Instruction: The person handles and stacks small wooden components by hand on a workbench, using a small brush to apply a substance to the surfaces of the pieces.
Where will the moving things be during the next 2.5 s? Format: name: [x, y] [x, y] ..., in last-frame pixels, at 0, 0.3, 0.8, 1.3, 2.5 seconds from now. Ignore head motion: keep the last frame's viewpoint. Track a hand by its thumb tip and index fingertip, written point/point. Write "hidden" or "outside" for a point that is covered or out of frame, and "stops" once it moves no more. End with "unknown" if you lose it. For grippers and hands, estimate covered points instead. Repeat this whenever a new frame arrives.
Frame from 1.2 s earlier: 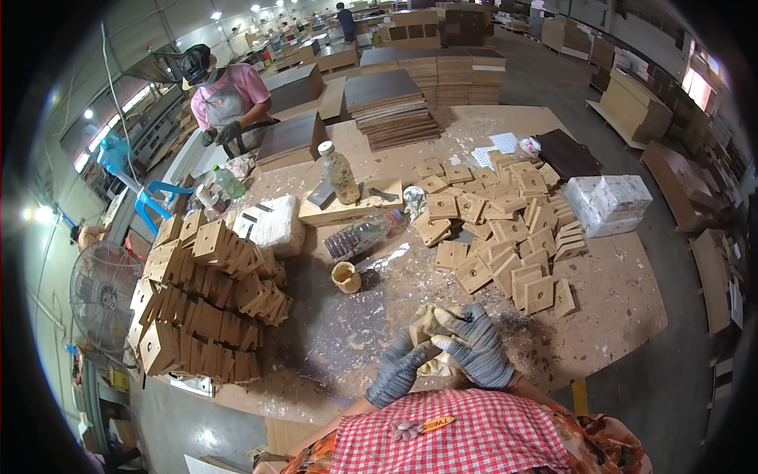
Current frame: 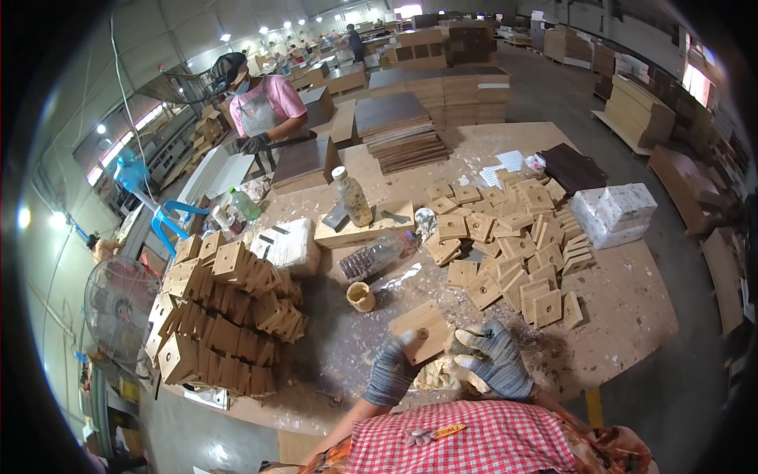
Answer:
small square wooden block: [419, 331] [430, 335] [423, 323] [426, 335] [443, 355]
small stained beige rag: [462, 344] [472, 346] [442, 354] [463, 333] [477, 337]
left hand: [408, 338]/[419, 329] [429, 345]/[432, 336] [422, 332]/[429, 325] [426, 343]/[431, 329] [428, 357]/[436, 345]
right hand: [460, 366]/[459, 339] [464, 362]/[463, 340] [443, 373]/[441, 349] [458, 355]/[472, 326] [470, 356]/[475, 331]

